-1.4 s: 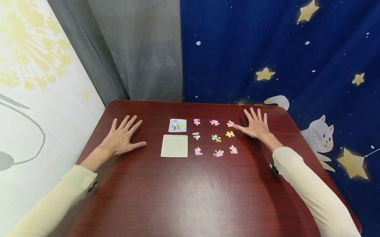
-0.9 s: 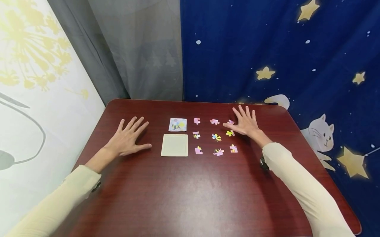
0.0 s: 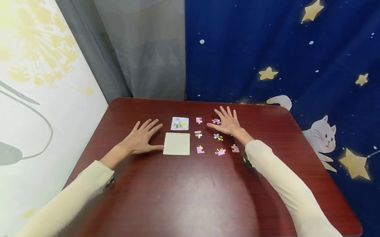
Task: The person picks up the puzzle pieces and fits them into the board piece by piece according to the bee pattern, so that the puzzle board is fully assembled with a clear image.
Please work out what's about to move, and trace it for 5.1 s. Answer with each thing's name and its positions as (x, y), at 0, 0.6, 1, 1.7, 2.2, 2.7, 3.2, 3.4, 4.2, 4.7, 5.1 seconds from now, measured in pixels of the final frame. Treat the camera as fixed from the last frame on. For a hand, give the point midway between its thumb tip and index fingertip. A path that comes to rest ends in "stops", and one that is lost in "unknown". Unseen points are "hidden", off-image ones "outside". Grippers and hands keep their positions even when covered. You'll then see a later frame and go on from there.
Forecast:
pink corner puzzle piece: (199, 120) (199, 120) (199, 120) (199, 120) (198, 120) (197, 122) (197, 124) (196, 125) (183, 129) (174, 135) (171, 138)

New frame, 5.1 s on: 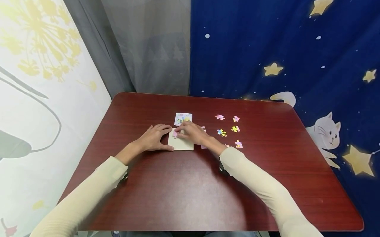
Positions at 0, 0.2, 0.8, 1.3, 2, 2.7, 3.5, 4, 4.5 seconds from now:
right hand: (172, 134) (172, 133) (171, 133) (171, 133) (172, 132) (185, 124) (203, 119) (213, 115) (216, 116)

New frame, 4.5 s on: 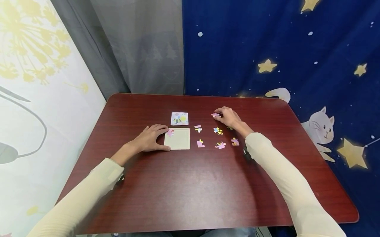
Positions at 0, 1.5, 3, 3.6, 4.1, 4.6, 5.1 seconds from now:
pink edge puzzle piece: (216, 115) (203, 121) (180, 131) (177, 131) stops
right hand: (212, 114) (199, 122) (177, 131) (174, 132) stops

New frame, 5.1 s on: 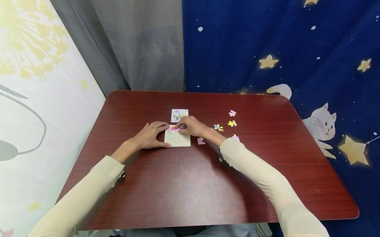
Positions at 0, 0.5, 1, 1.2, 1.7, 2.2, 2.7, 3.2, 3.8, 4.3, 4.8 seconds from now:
right hand: (174, 130) (174, 129) (175, 129) (176, 129) (182, 126) (193, 122) (205, 118) (215, 114) (225, 111) stops

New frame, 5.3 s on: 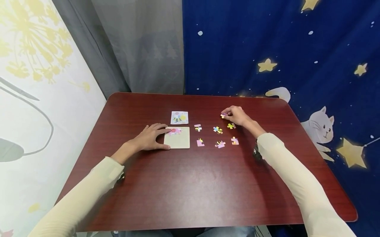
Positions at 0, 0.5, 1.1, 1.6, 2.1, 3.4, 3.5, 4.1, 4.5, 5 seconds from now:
pink and yellow corner puzzle piece: (224, 116) (218, 116) (207, 118) (199, 122) (193, 125) (184, 132) stops
right hand: (219, 115) (213, 116) (202, 118) (194, 123) (188, 126) (180, 132) stops

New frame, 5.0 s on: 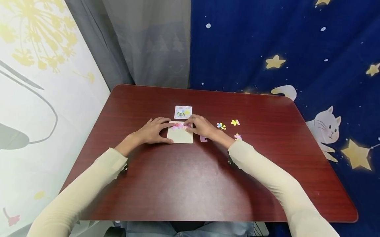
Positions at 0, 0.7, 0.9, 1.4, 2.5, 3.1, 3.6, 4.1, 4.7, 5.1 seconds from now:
right hand: (182, 127) (186, 125) (191, 123) (197, 121) (197, 123) stops

